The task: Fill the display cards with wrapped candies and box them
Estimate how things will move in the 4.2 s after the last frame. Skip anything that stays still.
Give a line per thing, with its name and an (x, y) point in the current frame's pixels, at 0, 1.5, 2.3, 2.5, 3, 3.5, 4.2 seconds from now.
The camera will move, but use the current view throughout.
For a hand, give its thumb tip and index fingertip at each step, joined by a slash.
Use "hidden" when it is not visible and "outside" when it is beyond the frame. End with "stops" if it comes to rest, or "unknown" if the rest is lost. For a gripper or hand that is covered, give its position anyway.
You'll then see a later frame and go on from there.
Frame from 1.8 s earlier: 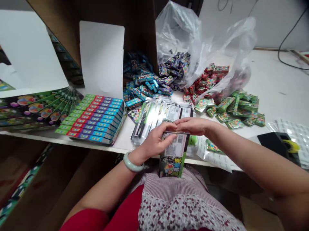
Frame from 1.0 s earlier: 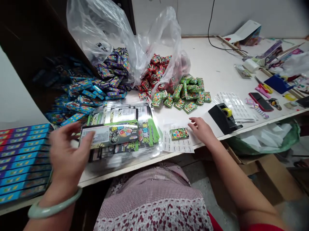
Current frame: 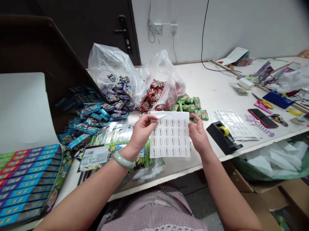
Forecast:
white sheet of oval stickers: (170, 135) (156, 163) (157, 163) (158, 159) (160, 165) (157, 172) (156, 171)
left hand: (159, 123)/(157, 121) (147, 150)/(145, 146) (146, 151)/(148, 152) (149, 155)/(151, 152) (150, 157)/(149, 156) (151, 155)/(150, 153) (152, 156)/(152, 157)
right hand: (188, 123)/(190, 116) (170, 149)/(173, 150) (169, 155)/(172, 151) (168, 155)/(172, 155) (167, 155)/(171, 157) (165, 157)/(168, 157) (162, 158)/(163, 157)

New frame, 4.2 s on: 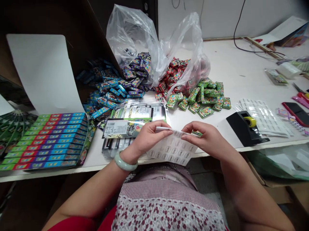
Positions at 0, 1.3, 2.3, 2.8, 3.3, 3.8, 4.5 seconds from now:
white sheet of oval stickers: (173, 147) (172, 148) (170, 146) (182, 139) (185, 134) stops
green wrapped candy: (197, 133) (197, 133) (197, 133) (197, 133) (206, 129) (197, 133) (191, 139)
left hand: (173, 132)/(172, 134) (171, 131)/(168, 134) (173, 134)/(168, 138) (174, 127)/(173, 128) (178, 122)/(179, 122) (180, 124)/(181, 125) (156, 116)/(156, 114)
right hand: (182, 136)/(183, 136) (181, 132)/(182, 127) (179, 134)/(179, 123) (198, 133)/(200, 134) (202, 133)/(201, 125) (201, 142)/(199, 135) unknown

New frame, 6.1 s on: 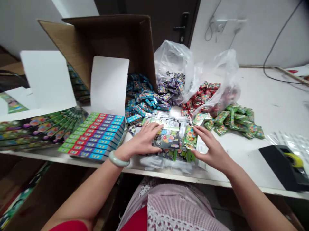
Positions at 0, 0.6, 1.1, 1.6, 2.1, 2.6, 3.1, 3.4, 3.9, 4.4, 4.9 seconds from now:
black and green printed display card sleeve: (162, 138) (161, 145) (161, 139) (149, 132) (147, 130) (153, 132) (156, 134) (158, 136) (163, 141) (162, 137) (162, 137)
green wrapped candy: (190, 138) (186, 145) hidden hidden hidden hidden hidden hidden hidden hidden hidden
red wrapped candy: hidden hidden hidden hidden (191, 106) (209, 118) (206, 121) (205, 118) (189, 137) (187, 130) (180, 132)
left hand: (160, 149)/(164, 127) (159, 156)/(164, 132) (159, 151)/(160, 126) (151, 141)/(148, 119) (150, 139)/(147, 118) (154, 139)/(152, 119) (160, 144)/(158, 122) (161, 147)/(160, 123) (163, 154)/(166, 128) (162, 152)/(164, 125) (162, 151)/(162, 125)
right hand: (193, 148)/(193, 127) (192, 155)/(182, 136) (178, 147)/(175, 138) (189, 109)/(191, 107) (190, 107)/(192, 104) (213, 124)/(211, 124) (204, 126)/(204, 116) (206, 128)/(203, 115) (196, 145)/(183, 131) (193, 142)/(186, 126) (183, 145)/(180, 131)

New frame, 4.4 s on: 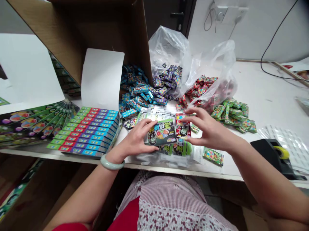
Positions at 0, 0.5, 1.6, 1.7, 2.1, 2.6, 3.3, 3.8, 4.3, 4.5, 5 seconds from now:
black and green printed display card sleeve: (157, 133) (157, 133) (139, 127) (139, 128) (142, 135) (150, 136) (153, 139) (154, 139) (155, 139) (151, 138) (141, 135)
red wrapped candy: (183, 126) (175, 128) hidden hidden hidden hidden hidden hidden hidden hidden hidden
purple wrapped candy: hidden hidden (174, 99) (174, 106) (178, 128) (180, 133) (181, 119) (181, 128) (174, 136) hidden hidden
left hand: (157, 148)/(159, 121) (158, 147)/(157, 121) (143, 138)/(138, 115) (143, 138)/(139, 116) (147, 144)/(143, 121) (151, 149)/(151, 124) (154, 153)/(155, 126) (155, 154)/(155, 125) (155, 155)/(156, 127) (154, 152)/(152, 124) (146, 151)/(138, 121)
right hand: (189, 138)/(181, 122) (179, 141)/(176, 128) (178, 100)/(174, 99) (180, 108)/(177, 104) (177, 138)/(174, 123) (185, 143)/(175, 124) (185, 135)/(177, 119) (185, 139)/(179, 125) (178, 149)/(171, 128) (169, 143)/(167, 134) (146, 96)/(149, 94)

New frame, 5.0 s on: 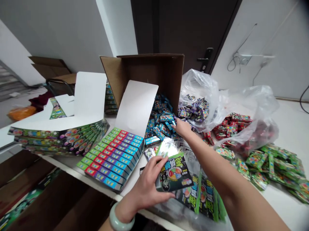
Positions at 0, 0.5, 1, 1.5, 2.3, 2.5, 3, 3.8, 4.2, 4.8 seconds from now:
black and green printed display card sleeve: (169, 175) (162, 170) (169, 172) (170, 178) (178, 187) (180, 188) (182, 186) outside outside outside
blue wrapped candy: (173, 124) (190, 130) (211, 173) (212, 173) (220, 188) (218, 185) (208, 185) hidden hidden hidden
left hand: (172, 197)/(168, 157) (165, 186)/(162, 155) (171, 189)/(170, 158) (172, 194)/(173, 162) (178, 211)/(183, 171) (179, 212)/(183, 171) (183, 208)/(181, 169) (194, 210)/(191, 188) (201, 202)/(199, 192) (202, 207)/(202, 212)
right hand: (173, 125)/(175, 122) (197, 135)/(195, 128) (216, 167)/(208, 161) (211, 187)/(211, 164) (224, 206)/(211, 177) (221, 203)/(213, 176) (208, 212)/(206, 176) (218, 207)/(215, 198) (222, 211)/(222, 203) (222, 216)/(223, 218)

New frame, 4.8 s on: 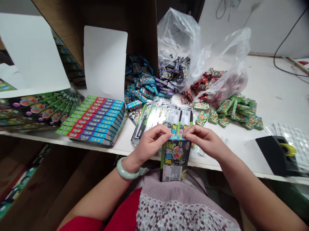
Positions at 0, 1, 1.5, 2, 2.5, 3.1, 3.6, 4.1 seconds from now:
black and green printed display card sleeve: (174, 158) (174, 158) (174, 152) (178, 155) (179, 156) (176, 155) (172, 150) (151, 123)
left hand: (171, 136)/(171, 140) (169, 140)/(170, 131) (168, 133)/(166, 130) (172, 134)/(170, 130) (175, 136)/(177, 136) (180, 137)/(175, 135) (163, 164)/(158, 150) (85, 129)/(94, 118)
right hand: (185, 138)/(186, 141) (187, 140)/(185, 139) (221, 133)/(218, 130) (230, 143)/(229, 143) (185, 132)/(186, 135) (178, 132)/(180, 132) unknown

